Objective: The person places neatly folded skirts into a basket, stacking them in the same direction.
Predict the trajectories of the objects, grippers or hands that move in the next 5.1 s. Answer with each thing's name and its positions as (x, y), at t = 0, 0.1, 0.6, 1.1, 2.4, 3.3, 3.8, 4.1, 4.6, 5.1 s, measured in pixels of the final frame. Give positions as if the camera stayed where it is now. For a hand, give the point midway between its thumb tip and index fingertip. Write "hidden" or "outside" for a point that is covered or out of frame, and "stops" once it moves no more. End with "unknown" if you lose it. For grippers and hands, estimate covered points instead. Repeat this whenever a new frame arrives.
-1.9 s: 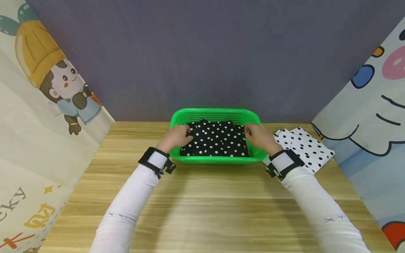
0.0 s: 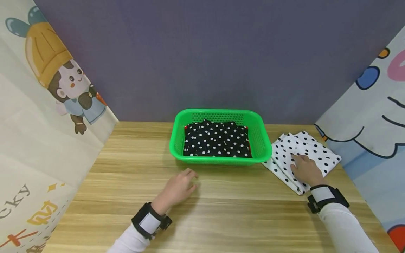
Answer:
folded white skirt with black polka dots: (301, 160) (301, 162) (301, 173) (294, 186) (261, 199) (234, 200) (226, 200) (222, 199) stops
left hand: (199, 183) (200, 185) (205, 188) (211, 191) (234, 202) (207, 206) (197, 202) (192, 201) (190, 199) (190, 192)
right hand: (296, 162) (297, 164) (298, 176) (292, 187) (256, 198) (257, 191) (257, 191) (252, 191) (248, 191) (252, 188)

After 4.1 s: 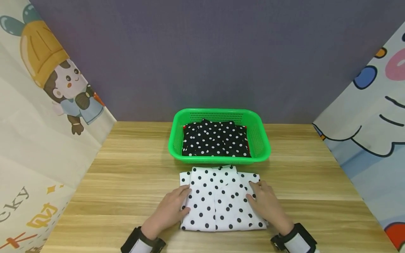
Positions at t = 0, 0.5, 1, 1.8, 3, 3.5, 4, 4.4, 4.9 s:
folded white skirt with black polka dots: (221, 199) (219, 198) (219, 198) (220, 198) (220, 200) (220, 201) (221, 186) (221, 172) (221, 158)
left hand: (192, 201) (189, 199) (189, 192) (186, 192) (187, 193) (186, 195) (187, 180) (188, 166) (188, 151)
right hand: (251, 190) (247, 190) (251, 187) (255, 187) (252, 190) (255, 194) (259, 182) (257, 167) (255, 152)

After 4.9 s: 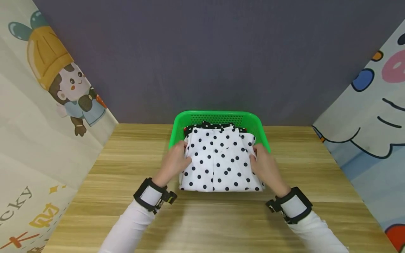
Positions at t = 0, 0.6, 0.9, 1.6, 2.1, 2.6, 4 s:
folded white skirt with black polka dots: (221, 159) (221, 143) (220, 138) (219, 131) (219, 134) (218, 138) (219, 140)
left hand: (188, 152) (190, 137) (191, 132) (192, 124) (193, 126) (195, 128) (193, 136)
right hand: (255, 153) (253, 136) (252, 129) (250, 123) (248, 122) (247, 126) (244, 132)

